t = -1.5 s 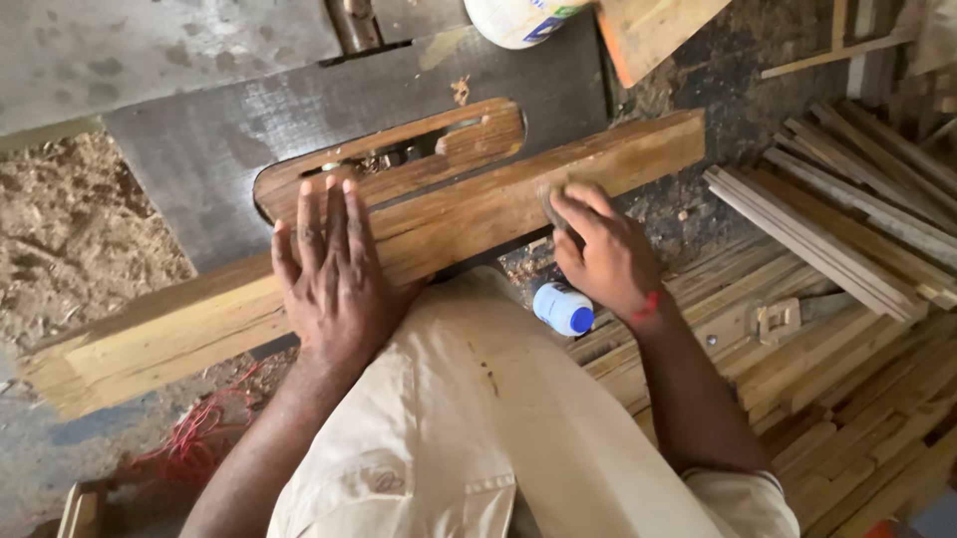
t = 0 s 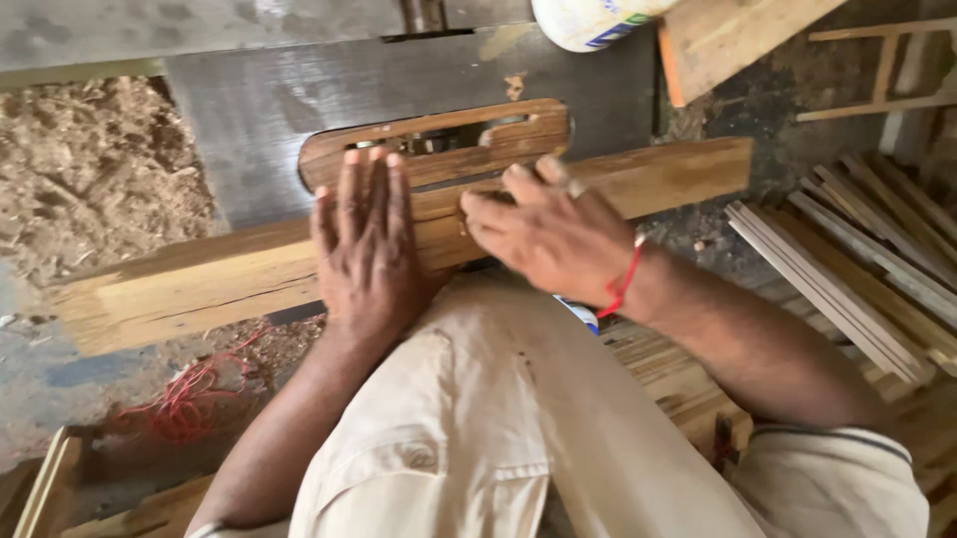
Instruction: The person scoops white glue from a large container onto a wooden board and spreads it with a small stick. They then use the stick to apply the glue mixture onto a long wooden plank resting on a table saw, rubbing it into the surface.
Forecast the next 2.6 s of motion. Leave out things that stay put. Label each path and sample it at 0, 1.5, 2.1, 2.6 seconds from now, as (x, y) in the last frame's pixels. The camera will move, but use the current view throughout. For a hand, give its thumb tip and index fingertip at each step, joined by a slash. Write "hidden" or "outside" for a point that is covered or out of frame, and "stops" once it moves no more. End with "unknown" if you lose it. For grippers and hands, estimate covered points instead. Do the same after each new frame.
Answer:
small flat scraper stick: (470, 218) (807, 178) (696, 204) (720, 169)
left hand: (442, 258)/(389, 160) (508, 285)/(453, 185) (502, 249)/(427, 160) (489, 248)/(412, 153)
right hand: (516, 229)/(492, 222) (822, 199)/(807, 179) (697, 235)/(703, 195) (760, 188)/(716, 180)

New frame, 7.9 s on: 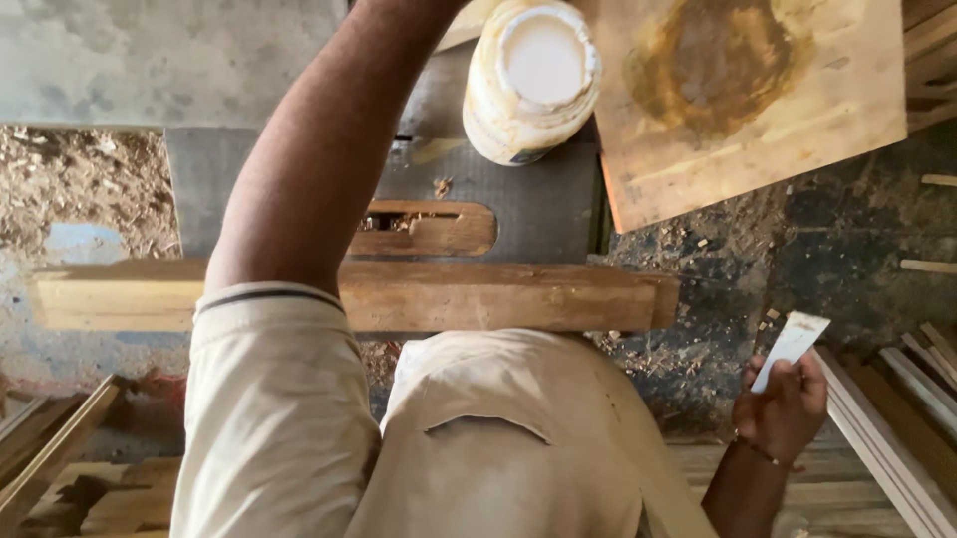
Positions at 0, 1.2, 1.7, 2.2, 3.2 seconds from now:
small flat scraper stick: (788, 350) (879, 276) (930, 218) outside (715, 19)
white plastic bag: (467, 22) outside outside outside (524, 1)
left hand: outside/(435, 5) outside unknown
right hand: (783, 358)/(782, 355) (881, 289)/(894, 271) (938, 229)/(940, 216) outside outside

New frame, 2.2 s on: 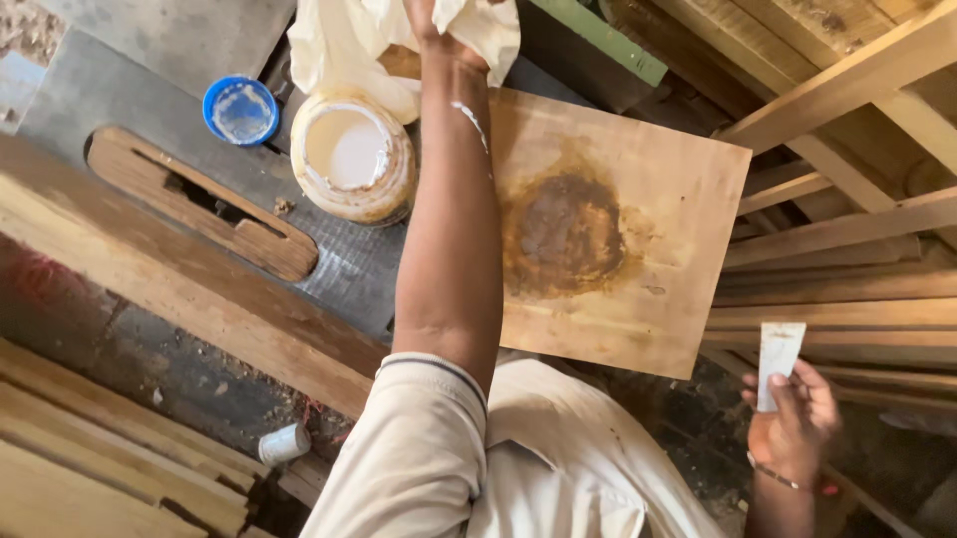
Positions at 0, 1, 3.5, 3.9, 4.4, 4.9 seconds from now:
small flat scraper stick: (778, 363) (431, 158) (818, 280) (824, 269) (819, 268) (765, 251)
white plastic bag: (396, 37) (383, 66) (455, 135) (465, 160) (480, 184) (480, 184)
left hand: outside (416, 25)/(426, 9) (415, 93)/(423, 90) (458, 161)/(485, 181) (564, 206)/(570, 183) (504, 261)/(471, 215)
right hand: (778, 379)/(789, 371) (458, 144)/(455, 137) (812, 297)/(809, 289) (820, 286)/(819, 273) (818, 285)/(815, 273) (770, 270)/(769, 250)

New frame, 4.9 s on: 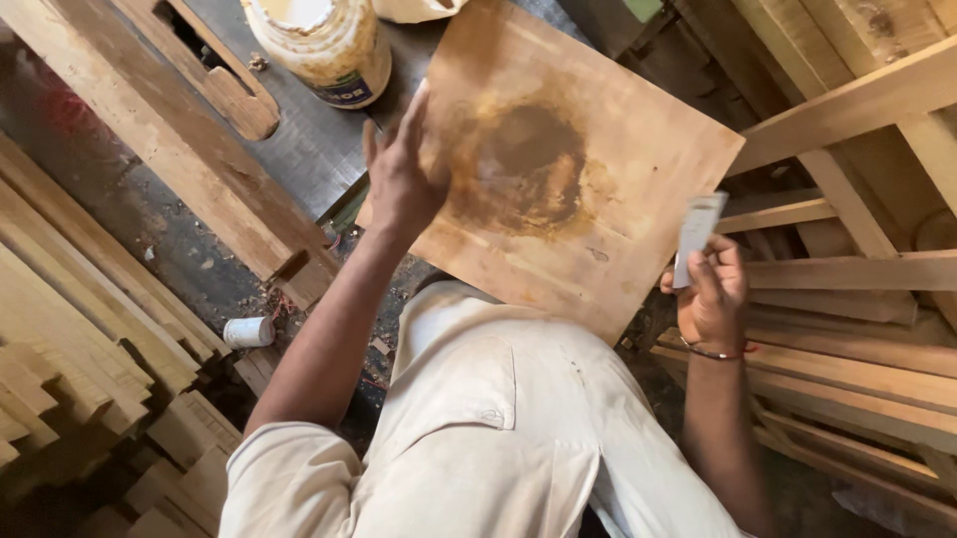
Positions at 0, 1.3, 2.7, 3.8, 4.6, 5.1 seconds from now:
small flat scraper stick: (697, 239) outside outside (744, 208) (676, 177) (661, 169)
left hand: (443, 160)/(421, 91) (330, 46)/(296, 4) outside unknown
right hand: (694, 258)/(702, 240) outside outside (740, 241)/(746, 207) (676, 218)/(673, 185) (667, 189)/(671, 167)

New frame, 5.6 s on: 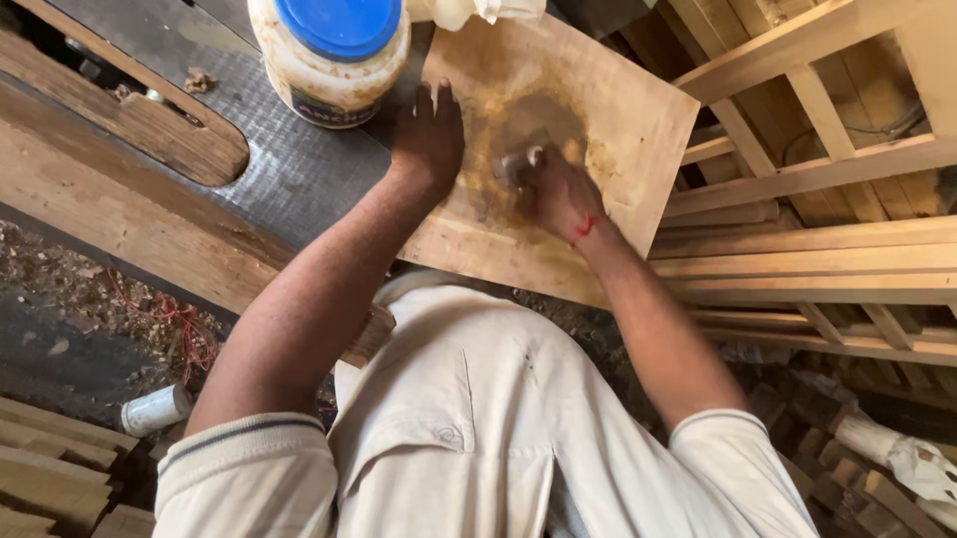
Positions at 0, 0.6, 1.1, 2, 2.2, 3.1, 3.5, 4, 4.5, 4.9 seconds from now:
small flat scraper stick: (519, 164) (536, 185) (534, 184) (530, 187) (524, 165) (529, 192) (521, 192) (534, 175) (529, 173) (526, 185)
right hand: (527, 195)/(523, 180) (545, 194)/(536, 181) (542, 202)/(535, 198) (545, 216)/(536, 197) (532, 201)/(528, 185) (535, 224)/(530, 213) (529, 218)/(519, 200) (542, 190)/(543, 178) (535, 193)/(531, 173) (541, 213)/(533, 197)

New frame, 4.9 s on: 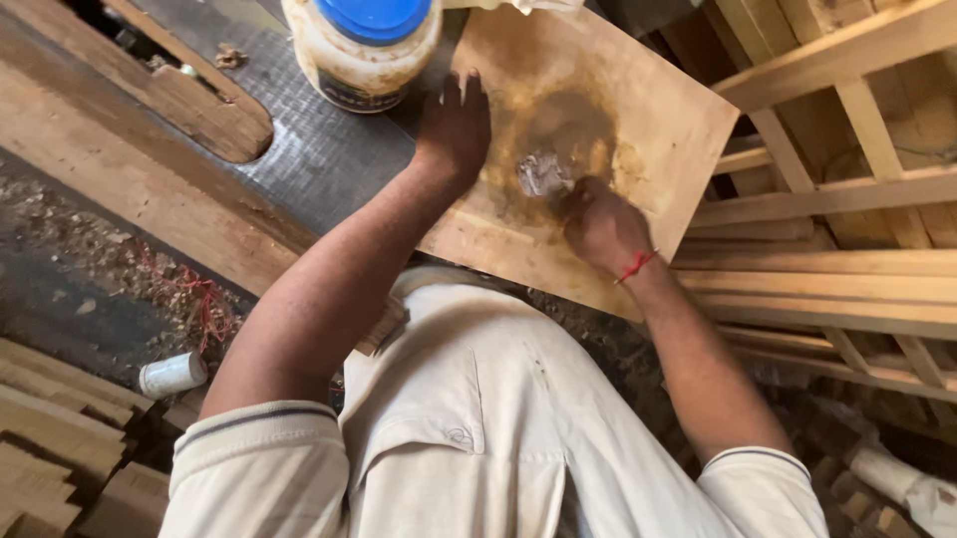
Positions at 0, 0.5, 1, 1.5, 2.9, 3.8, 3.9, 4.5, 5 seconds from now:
small flat scraper stick: (555, 185) (557, 146) (564, 135) (548, 161) (572, 157) (571, 172) (581, 196) (560, 144) (584, 156)
left hand: (475, 122)/(478, 83) (474, 121)/(479, 80) (474, 119)/(481, 75) (480, 115)/(488, 77) (488, 107)/(493, 69) (490, 105)/(499, 69) (491, 105)/(501, 66) (492, 106)/(503, 65) (499, 98)/(509, 64)
right hand: (568, 215)/(562, 198) (568, 178)/(568, 159) (573, 175)/(572, 150) (553, 200)/(545, 183) (567, 194)/(568, 158) (574, 194)/(579, 185) (581, 196)/(582, 187) (574, 171)/(568, 156) (587, 173)/(587, 160)

